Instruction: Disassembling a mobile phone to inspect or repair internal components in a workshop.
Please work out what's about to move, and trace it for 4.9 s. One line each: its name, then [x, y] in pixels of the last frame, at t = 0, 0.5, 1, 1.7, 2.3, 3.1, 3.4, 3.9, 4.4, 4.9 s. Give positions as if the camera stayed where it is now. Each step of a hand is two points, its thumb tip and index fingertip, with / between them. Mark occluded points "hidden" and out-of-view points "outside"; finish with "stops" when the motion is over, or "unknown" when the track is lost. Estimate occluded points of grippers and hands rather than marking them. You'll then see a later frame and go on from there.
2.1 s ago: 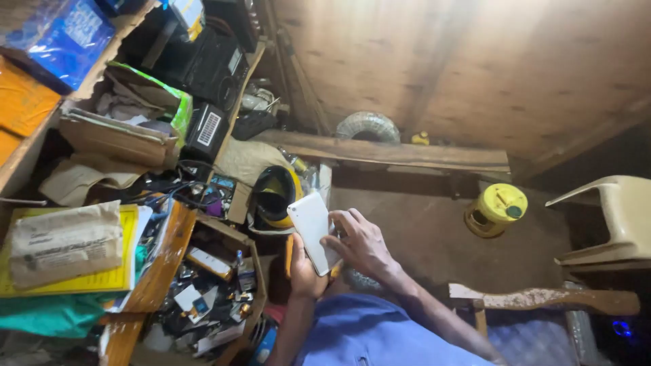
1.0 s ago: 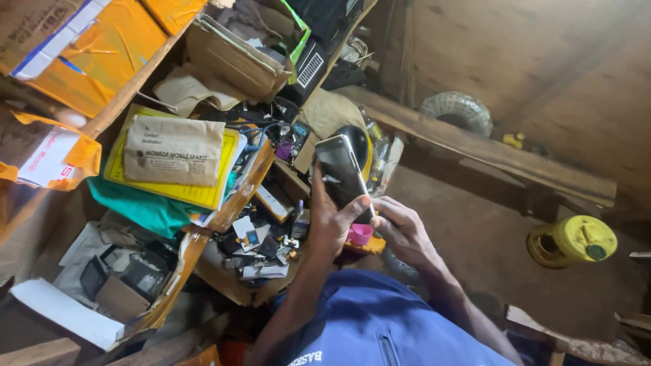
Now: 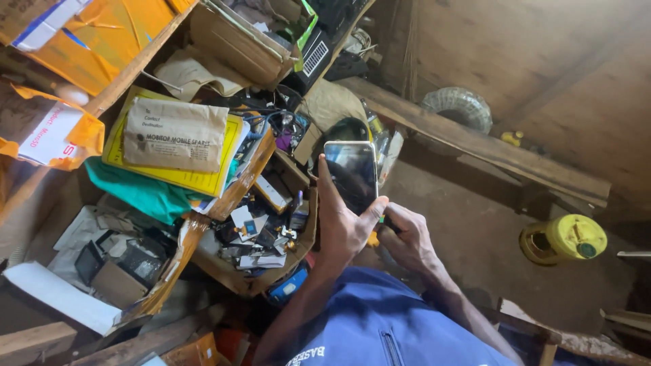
black smartphone body with white-cover fit: [353, 178] [345, 184] [339, 186] [341, 191] [333, 204] [339, 197] [351, 193] [352, 193] [350, 194] [361, 194]
white phone back cover: [375, 178] [356, 184] [350, 185] [354, 188] [339, 202] [342, 196] [357, 193] hidden hidden hidden
left hand: [385, 198]/[320, 153] [374, 203]/[330, 158] [365, 202]/[323, 160] [374, 209]/[319, 163] [326, 197]/[364, 187] [341, 202]/[342, 159] [366, 211]/[343, 161] [378, 221]/[329, 162] [375, 212]/[329, 166] [376, 212]/[346, 166]
right hand: [380, 226]/[379, 225] [377, 233]/[370, 213] [377, 233]/[365, 209] [371, 240]/[366, 210] [353, 248]/[348, 227] [360, 233]/[351, 216] [367, 218]/[364, 198] [382, 199]/[371, 174] [379, 198]/[367, 165] [395, 201]/[375, 180]

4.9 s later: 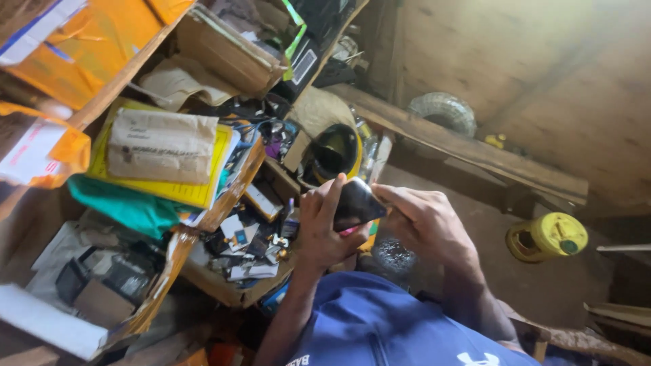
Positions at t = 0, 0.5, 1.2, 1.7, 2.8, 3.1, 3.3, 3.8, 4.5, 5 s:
black smartphone body with white-cover fit: [357, 204] [357, 212] [317, 206] [311, 206] [349, 195] [357, 187] [363, 182] [388, 168] [395, 170] [395, 181]
white phone back cover: hidden hidden [321, 202] [342, 187] [408, 170] [413, 161] [418, 152] [443, 140] [432, 151] [440, 163]
left hand: [371, 222]/[342, 176] [365, 233]/[349, 184] [314, 204]/[322, 175] [288, 205]/[312, 183] [319, 184]/[361, 168] [332, 183]/[362, 161] [340, 179]/[372, 158] [367, 166]/[386, 132] [375, 153]/[389, 148] [388, 161]/[384, 159]
right hand: [392, 211]/[371, 190] [386, 219]/[370, 189] [332, 257]/[335, 204] [359, 213]/[348, 216] [421, 192]/[415, 200] [444, 179]/[430, 196] [454, 170]/[435, 190] [454, 165]/[449, 167] [449, 174]/[439, 154] [444, 188]/[436, 156]

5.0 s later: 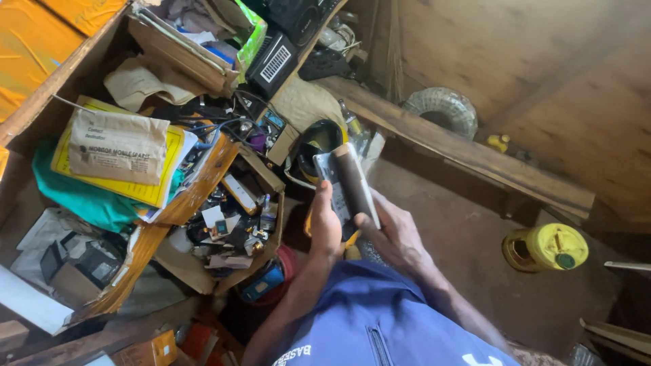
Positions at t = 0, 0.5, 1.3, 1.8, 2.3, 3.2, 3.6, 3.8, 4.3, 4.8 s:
black smartphone body with white-cover fit: [334, 195] [325, 190] [255, 185] [243, 206] [253, 224] [272, 217] [266, 208] [247, 228] [193, 236] [107, 273]
white phone back cover: [356, 187] [338, 189] hidden hidden hidden hidden hidden hidden hidden hidden
left hand: [323, 176]/[329, 171] [347, 191]/[303, 172] [228, 175]/[247, 184] [228, 196]/[232, 210] [249, 218]/[254, 222] [267, 216]/[271, 217] [250, 215]/[259, 214] [235, 230]/[236, 245] [173, 246]/[189, 234] [115, 282]/[129, 282]
right hand: [355, 214]/[355, 179] [345, 230]/[347, 229] [270, 214]/[268, 222] [255, 186]/[256, 191] [252, 211]/[265, 216] [277, 197]/[284, 199] [286, 186]/[290, 192] [259, 202]/[266, 208] [214, 223]/[218, 219] [203, 234]/[208, 231]

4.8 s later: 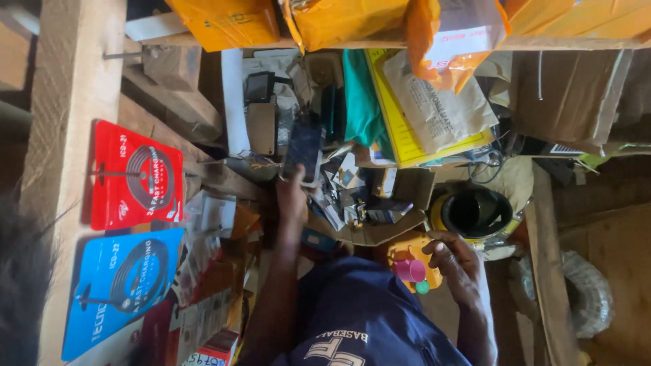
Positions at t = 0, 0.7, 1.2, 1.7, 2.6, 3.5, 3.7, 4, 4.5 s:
dark gray smartphone body with white label: hidden hidden hidden hidden [447, 226] [459, 236] [462, 231] [469, 232] [472, 230]
blue gradient phone back cover: hidden hidden hidden hidden hidden [467, 245] [468, 241] [476, 241] [480, 235]
left hand: [302, 167]/[307, 177] [251, 91]/[250, 95] [329, 124]/[328, 126] [311, 109]/[313, 111] [404, 200]/[413, 194] [461, 257]/[457, 208] [466, 250]/[461, 198] [477, 258]/[469, 198] [481, 265]/[478, 198]
right hand: [437, 244]/[428, 235] [459, 256]/[449, 249] [454, 258]/[447, 247] [456, 264]/[447, 258] [482, 268]/[471, 248] [466, 290]/[466, 268] [457, 296]/[467, 263] [460, 293]/[474, 265] [453, 285]/[475, 261]

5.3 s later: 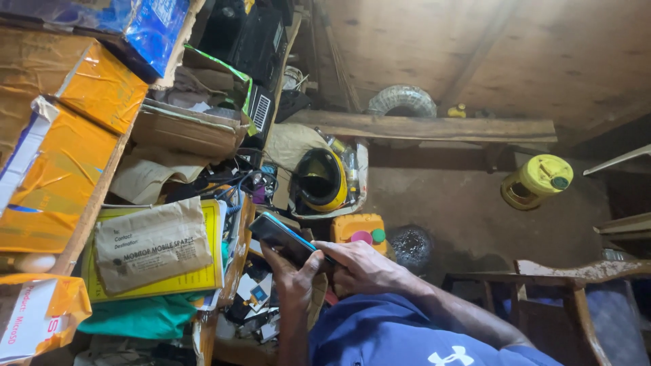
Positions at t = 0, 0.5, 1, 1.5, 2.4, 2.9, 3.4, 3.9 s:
dark gray smartphone body with white label: [288, 243] [288, 248] [324, 256] [321, 253] [325, 249] [292, 242] [292, 250] [282, 259]
blue gradient phone back cover: [295, 237] [297, 242] [336, 255] [337, 249] [341, 243] [302, 236] [301, 233] [312, 225]
left hand: [319, 252]/[269, 230] [320, 261]/[265, 235] [350, 281]/[308, 232] [350, 282]/[293, 234] [348, 280]/[294, 234] [323, 256]/[274, 225] [317, 262]/[270, 225] [281, 277]/[279, 239]
right hand: [342, 270]/[314, 242] [341, 277]/[312, 256] [343, 237]/[331, 233] [336, 240]/[325, 229] [350, 228]/[325, 215] [324, 274]/[312, 253] [332, 256]/[320, 250] [339, 240]/[333, 238]

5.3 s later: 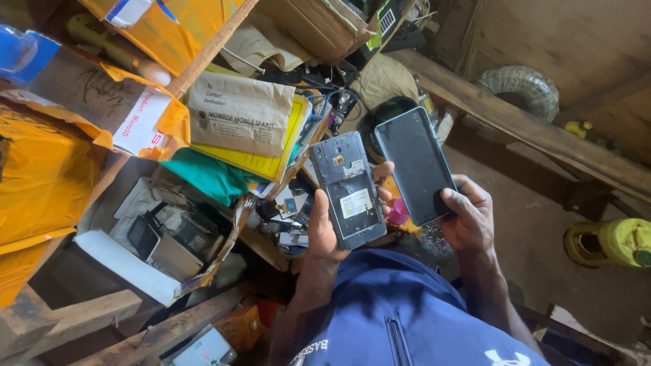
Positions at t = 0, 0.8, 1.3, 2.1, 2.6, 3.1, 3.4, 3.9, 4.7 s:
dark gray smartphone body with white label: [348, 190] [341, 199] [333, 184] [337, 190] hidden hidden hidden hidden [384, 185]
blue gradient phone back cover: [416, 167] [404, 170] [375, 184] [352, 189] [346, 190] [351, 186] [357, 189] [351, 190] [406, 169]
left hand: [319, 191]/[365, 160] [306, 206]/[366, 187] [340, 202]/[336, 185] [336, 186]/[339, 163] [343, 187]/[371, 162] [349, 203]/[378, 156] [358, 206]/[383, 161] [346, 201]/[373, 163] [358, 194]/[336, 156]
right hand: [441, 193]/[436, 184] [432, 199]/[428, 189] [379, 218]/[380, 232] [360, 260]/[364, 178] [360, 246]/[356, 189] [388, 217]/[389, 182] [387, 219]/[385, 186] [371, 222]/[377, 182] [438, 208]/[386, 191]

